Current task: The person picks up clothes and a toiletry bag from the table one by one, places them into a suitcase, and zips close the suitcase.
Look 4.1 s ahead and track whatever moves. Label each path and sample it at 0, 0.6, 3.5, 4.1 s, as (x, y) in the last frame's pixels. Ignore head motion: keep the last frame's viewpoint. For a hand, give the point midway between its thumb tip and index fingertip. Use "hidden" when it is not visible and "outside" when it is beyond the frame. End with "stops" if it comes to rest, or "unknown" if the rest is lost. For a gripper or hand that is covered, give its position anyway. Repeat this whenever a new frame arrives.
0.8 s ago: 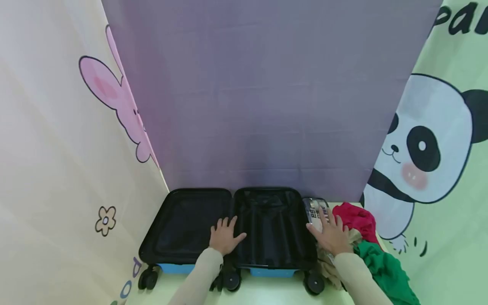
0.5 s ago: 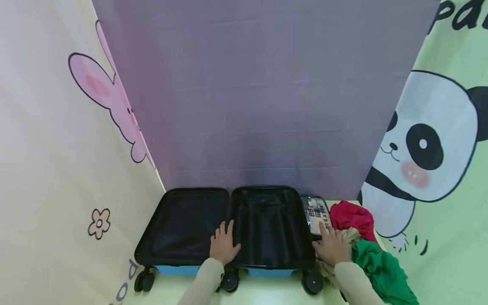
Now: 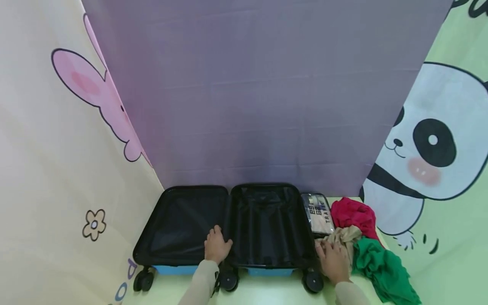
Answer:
green garment: (386, 269) (386, 269) hidden (393, 248)
right hand: (321, 242) (349, 252) unknown

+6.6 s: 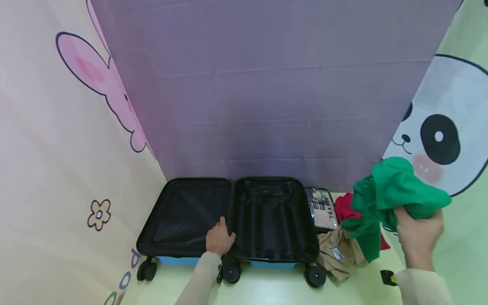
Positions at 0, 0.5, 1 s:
green garment: (393, 198) (376, 189) (363, 181)
right hand: (407, 198) (390, 190) (376, 181)

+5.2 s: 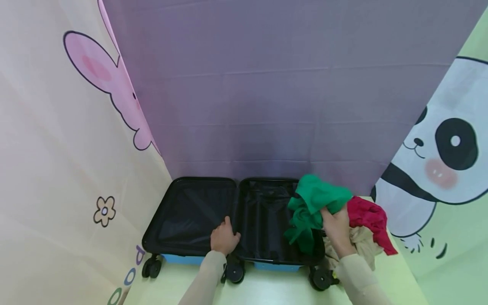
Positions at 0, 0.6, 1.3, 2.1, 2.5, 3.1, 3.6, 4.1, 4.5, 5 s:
green garment: (315, 207) (310, 213) (304, 220) (299, 226) (300, 225) (296, 227) (293, 229) (291, 228) (291, 228) (294, 227)
right hand: (326, 196) (322, 200) (315, 210) (312, 222) (316, 219) (311, 226) (305, 228) (301, 233) (302, 234) (307, 232)

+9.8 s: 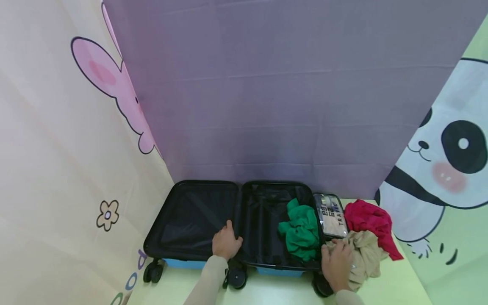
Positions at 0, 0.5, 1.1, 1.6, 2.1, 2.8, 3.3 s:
right hand: (331, 243) (347, 260) (350, 262) (352, 264) (359, 264) (366, 267) unknown

